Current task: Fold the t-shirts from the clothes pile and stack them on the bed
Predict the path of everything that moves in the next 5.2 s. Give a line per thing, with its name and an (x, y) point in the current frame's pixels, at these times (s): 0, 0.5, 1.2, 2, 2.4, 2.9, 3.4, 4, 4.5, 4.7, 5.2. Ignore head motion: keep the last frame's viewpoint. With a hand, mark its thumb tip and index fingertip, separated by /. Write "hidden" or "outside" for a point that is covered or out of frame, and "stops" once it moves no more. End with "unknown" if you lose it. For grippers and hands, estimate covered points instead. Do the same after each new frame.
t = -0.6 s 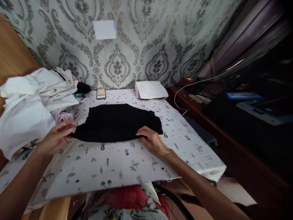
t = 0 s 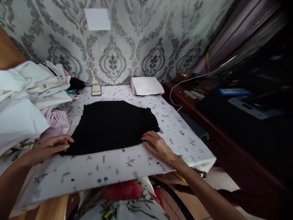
black sleeveless top: (112, 126) (114, 128) (112, 128) (117, 119) (116, 121) (116, 125) (119, 127) (115, 130) (116, 132) (113, 133) (114, 133)
left hand: (70, 146)/(73, 142) (85, 128)/(84, 127) (100, 101)/(100, 103) (120, 131)/(121, 131) (125, 141)/(132, 139) (129, 161)/(132, 162) (88, 135)/(89, 135) (69, 141)/(69, 141) (105, 118)/(106, 111) (96, 113)/(95, 108) (104, 106)/(105, 101)
right hand: (145, 141)/(140, 141) (158, 130)/(157, 131) (134, 105)/(133, 106) (155, 124)/(154, 120) (158, 128)/(154, 125) (165, 125)/(159, 121) (139, 149)/(137, 144) (139, 157)/(132, 161) (126, 131)/(121, 127) (126, 132)/(122, 125) (145, 109)/(144, 108)

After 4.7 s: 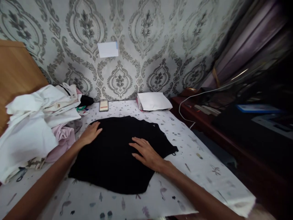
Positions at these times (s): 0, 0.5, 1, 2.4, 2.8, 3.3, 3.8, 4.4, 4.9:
left hand: (102, 129)/(102, 124) (110, 122)/(112, 117) (119, 112)/(119, 114) (141, 139)/(144, 133) (138, 154)/(141, 145) (119, 169)/(125, 155) (101, 158)/(108, 146) (103, 122)/(104, 120) (92, 133)/(96, 132)
right hand: (133, 153)/(128, 145) (152, 126)/(151, 125) (156, 116)/(156, 118) (165, 126)/(163, 122) (170, 147)/(175, 150) (166, 147)/(164, 140) (142, 140)/(139, 133) (131, 118)/(130, 117) (144, 135)/(137, 132)

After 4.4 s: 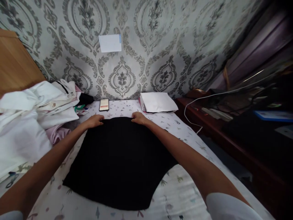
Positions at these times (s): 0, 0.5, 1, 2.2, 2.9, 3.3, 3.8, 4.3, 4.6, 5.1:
black sleeveless top: (120, 159) (114, 163) (116, 161) (121, 161) (122, 150) (122, 150) (124, 150) (121, 147) (123, 148) (113, 151)
left hand: (102, 123)/(103, 121) (89, 135)/(94, 134) (88, 134)/(91, 132) (76, 192)/(81, 189) (85, 157)/(86, 152) (82, 155)/(82, 155) (116, 149)/(117, 135) (126, 146)/(127, 133) (140, 149)/(139, 138) (117, 124)/(119, 129)
right hand: (132, 120)/(131, 119) (146, 141)/(139, 136) (163, 133)/(159, 127) (144, 206)/(137, 202) (141, 163)/(138, 153) (142, 159)/(137, 152) (125, 164)/(124, 148) (172, 153)/(173, 146) (174, 155)/(177, 157) (124, 161)/(120, 160)

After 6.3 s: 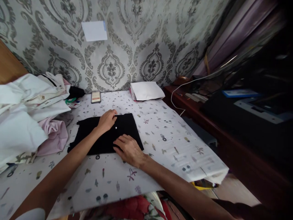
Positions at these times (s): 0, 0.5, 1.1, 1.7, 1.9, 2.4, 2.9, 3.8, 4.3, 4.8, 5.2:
black sleeveless top: (108, 134) (107, 135) (116, 133) (109, 131) (106, 133) (102, 133) (101, 136) (111, 131) (126, 117) (149, 86) (149, 86)
left hand: (115, 118)/(118, 115) (120, 124)/(122, 120) (124, 117)/(126, 115) (118, 111)/(118, 109) (105, 111)/(105, 113) (98, 116)/(98, 114) (113, 122)/(115, 116) (105, 116)/(104, 118) (113, 115)/(115, 107) (142, 89)/(138, 84) (136, 99)/(133, 95)
right hand: (114, 146)/(114, 145) (134, 136)/(136, 133) (140, 136)/(140, 128) (121, 138)/(118, 128) (105, 146)/(101, 135) (83, 154)/(80, 142) (83, 175)/(82, 158) (127, 123)/(130, 123) (140, 120)/(138, 117) unknown

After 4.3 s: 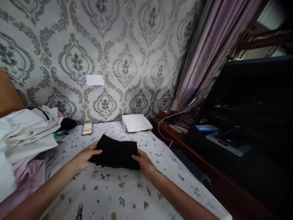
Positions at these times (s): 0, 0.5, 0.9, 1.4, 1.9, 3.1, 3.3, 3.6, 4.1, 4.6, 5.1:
black sleeveless top: (116, 153) (138, 120) (137, 120) stops
white FILA t-shirt: hidden hidden hidden hidden hidden hidden (1, 95) (58, 140) (91, 174) (91, 170) (89, 173)
left hand: (104, 150)/(106, 140) (132, 122)/(128, 117) (126, 131)/(124, 127) (85, 144)/(89, 139) (68, 146)/(72, 143) unknown

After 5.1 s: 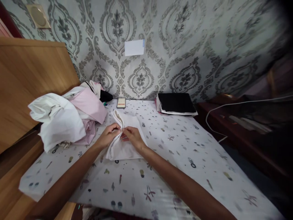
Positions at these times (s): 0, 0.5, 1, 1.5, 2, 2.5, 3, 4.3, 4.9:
white FILA t-shirt: (126, 137) (138, 141) (137, 141) (141, 142) (138, 137) (138, 137) (142, 141) (138, 150) (138, 153)
pile of white and pink clothes: (69, 117) (69, 117) (69, 117) (69, 117) (69, 117) (69, 117) (71, 112) (74, 108) (74, 108)
left hand: (122, 131)/(120, 132) (107, 131)/(103, 133) (117, 136)/(119, 134) (125, 138)/(127, 142) (121, 141)/(127, 141) (117, 126)/(125, 123) (91, 103)/(90, 97) (93, 135)/(93, 138) (157, 118)/(161, 119)
right hand: (119, 129)/(121, 133) (184, 134)/(186, 137) (151, 152)/(146, 139) (165, 121)/(166, 125) (152, 111)/(152, 107) (156, 154)/(148, 151) (167, 170)/(159, 168) (173, 162)/(165, 158) (179, 164)/(180, 167)

